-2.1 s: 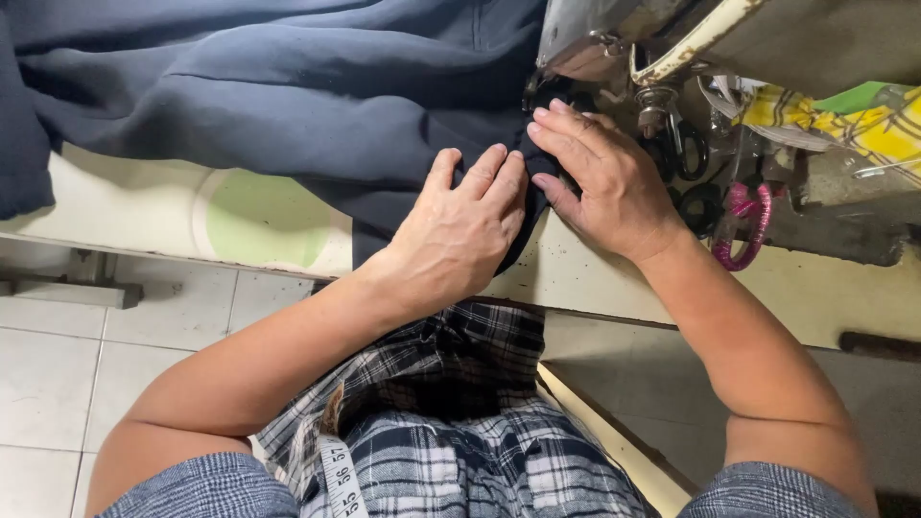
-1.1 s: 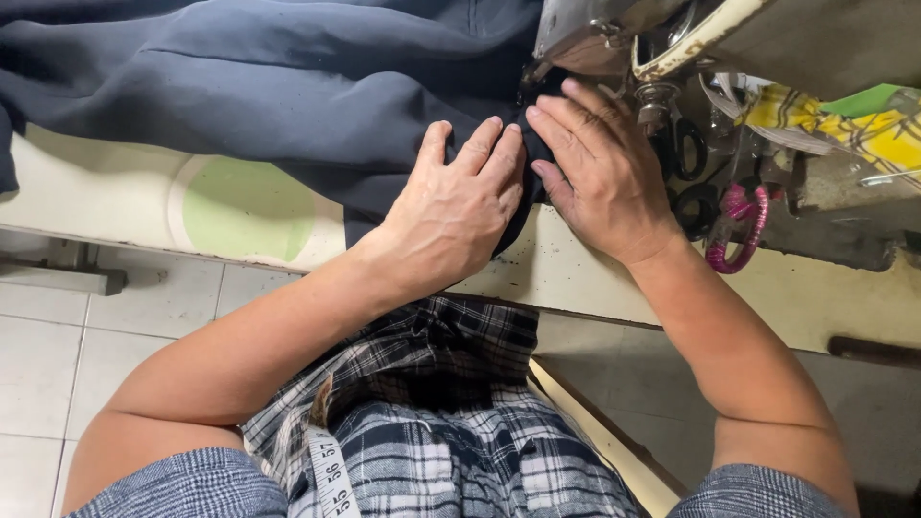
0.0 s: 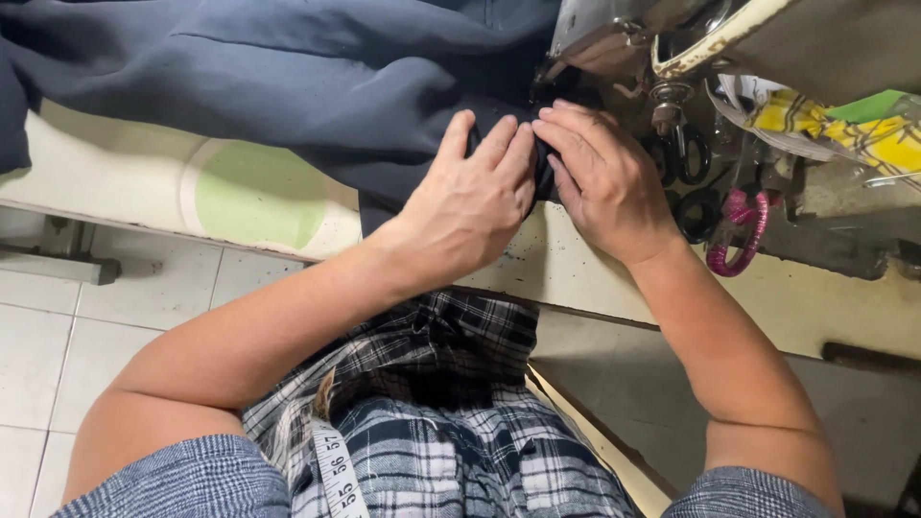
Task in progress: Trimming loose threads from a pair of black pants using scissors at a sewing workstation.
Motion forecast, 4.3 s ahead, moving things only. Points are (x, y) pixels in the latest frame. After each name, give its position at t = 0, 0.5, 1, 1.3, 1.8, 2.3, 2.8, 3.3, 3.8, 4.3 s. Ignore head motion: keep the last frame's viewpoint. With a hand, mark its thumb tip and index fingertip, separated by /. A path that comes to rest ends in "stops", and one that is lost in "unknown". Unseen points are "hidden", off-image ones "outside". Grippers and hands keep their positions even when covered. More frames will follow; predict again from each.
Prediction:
black pants: (295, 75) (301, 81) (299, 68) (303, 66) (301, 59) (302, 55) (299, 53) (293, 55) (289, 76) (292, 80)
left hand: (515, 199)/(525, 170) (531, 202)/(514, 194) (499, 152)/(526, 111) (498, 150)/(524, 108) (503, 142)/(528, 102) (500, 136)/(526, 94) (498, 134)/(526, 88) (498, 130)/(523, 89) (498, 198)/(487, 189) (479, 238)/(478, 240)
right hand: (554, 148)/(539, 122) (546, 176)/(534, 145) (546, 177)/(532, 142) (547, 176)/(532, 141) (548, 174)/(536, 135) (546, 169)/(534, 129) (545, 165)/(534, 125) (548, 160)/(535, 119) (548, 164)/(536, 133) (560, 184)/(533, 132)

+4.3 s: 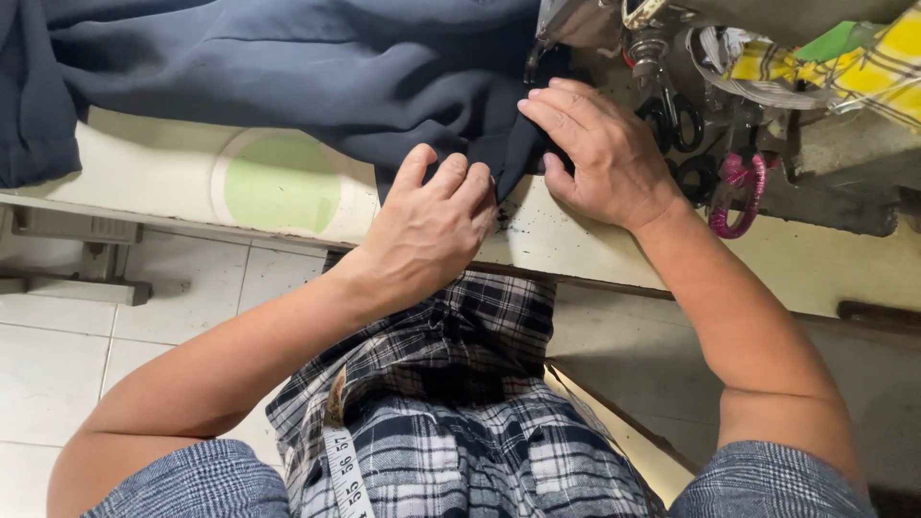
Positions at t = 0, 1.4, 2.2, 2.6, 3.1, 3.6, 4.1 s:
black pants: (302, 69) (285, 77) (254, 58) (300, 55) (297, 51) (310, 50) (312, 55)
left hand: (481, 205)/(480, 208) (514, 222)/(499, 232) (409, 62)/outside (507, 162)/(515, 129) (505, 155)/(511, 130) (507, 147)/(518, 120) (495, 148)/(517, 112)
right hand: (555, 153)/(525, 104) (525, 125)/(521, 135) (541, 145)/(520, 144) (547, 140)/(520, 139) (555, 138)/(522, 139) (553, 134)/(527, 131) (553, 131)/(528, 126)

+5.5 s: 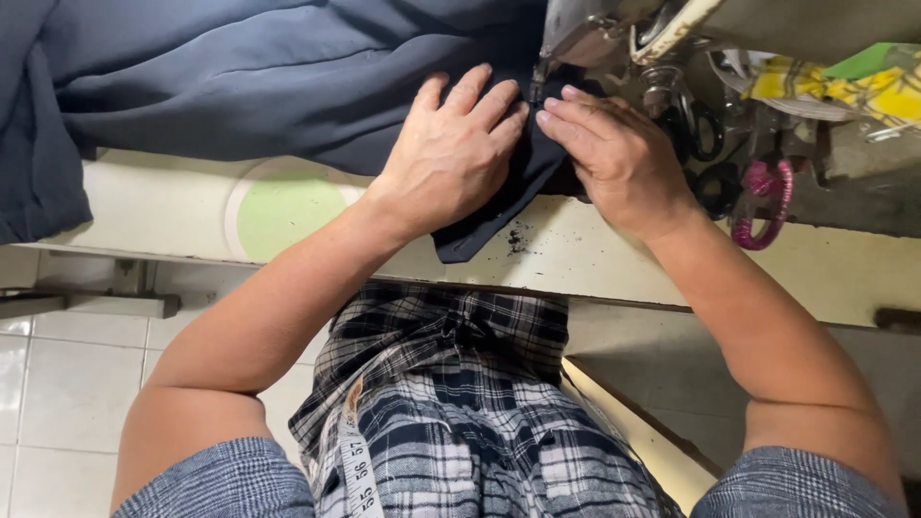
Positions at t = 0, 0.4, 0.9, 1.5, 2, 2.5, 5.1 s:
black pants: (299, 83) (299, 94) (311, 90) (302, 94) (299, 97) (300, 86) (285, 71)
left hand: (505, 141)/(520, 106) (537, 200)/(522, 161) (543, 200)/(534, 158) (546, 193)/(534, 153) (538, 191)/(520, 167) (534, 187)/(519, 166) (479, 34)/outside

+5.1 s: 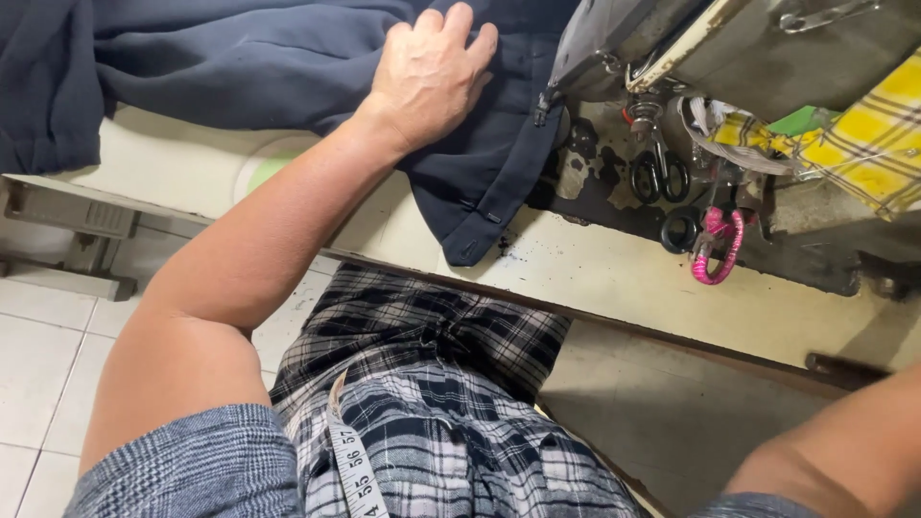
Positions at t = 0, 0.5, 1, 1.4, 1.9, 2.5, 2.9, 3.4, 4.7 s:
black pants: (309, 72) (251, 49) (207, 79) (227, 93) (288, 89) (275, 102) (263, 105) (266, 103) (245, 80)
black-handled scissors: (658, 155) (658, 155) (658, 155) (658, 155) (658, 155) (542, 168) (457, 178) (342, 190) (325, 133)
left hand: (486, 72)/(482, 33) (408, 45)/(405, 7) (387, 121)/(376, 70) (425, 240)/(395, 212) (622, 257)/(607, 260) (629, 179)/(648, 169) (610, 209)/(638, 200) (298, 188)/(293, 196) (292, 180)/(314, 158)

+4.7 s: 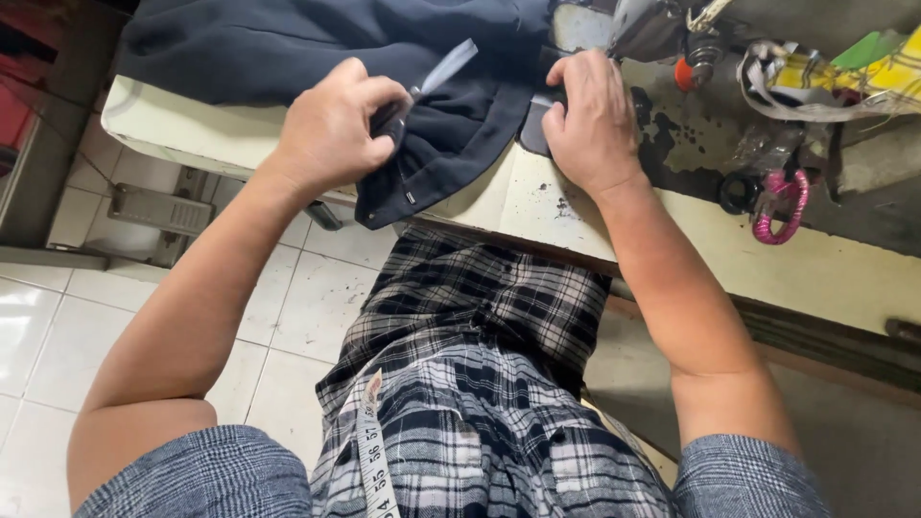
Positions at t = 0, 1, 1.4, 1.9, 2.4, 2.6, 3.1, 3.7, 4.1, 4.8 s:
black pants: (353, 46) (333, 58) (318, 65) (308, 77) (301, 60) (303, 57) (295, 77) (303, 69) (311, 64) (344, 25)
black-handled scissors: (412, 98) (365, 87) (367, 92) (434, 189) (393, 105) (389, 104) (438, 197) (442, 182) (448, 177) (534, 185)
left hand: (385, 138)/(405, 117) (388, 138)/(379, 104) (388, 142)/(377, 110) (441, 226)/(448, 221) (418, 149)/(417, 123) (415, 154)/(417, 132) (446, 246)/(452, 210) (460, 194)/(460, 200) (466, 190)/(464, 194) (504, 203)/(531, 172)
right hand: (560, 111)/(553, 91) (486, 140)/(495, 84) (437, 127)/(458, 62) (451, 97)/(417, 72) (475, 117)/(432, 71) (425, 127)/(410, 96) (461, 142)/(432, 101) (459, 155)/(432, 111) (461, 158)/(436, 111) (501, 185)/(512, 138)

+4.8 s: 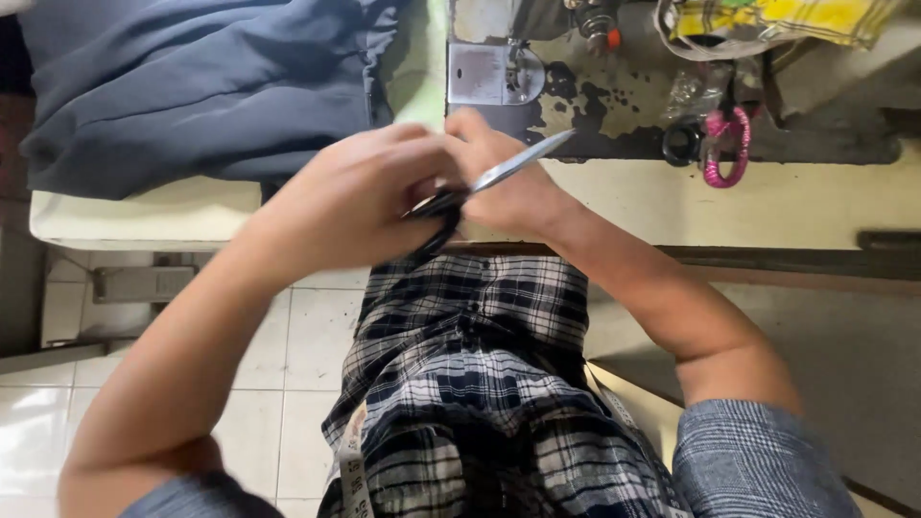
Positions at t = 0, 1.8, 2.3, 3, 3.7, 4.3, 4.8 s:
black pants: (216, 94) (94, 360) (234, 324) (364, 291) (353, 266) (368, 264) (351, 255)
black-handled scissors: (475, 187) (573, 110) stops
left hand: (434, 222)/(454, 185) outside unknown
right hand: (439, 198)/(440, 148) (160, 422)/(104, 289) unknown

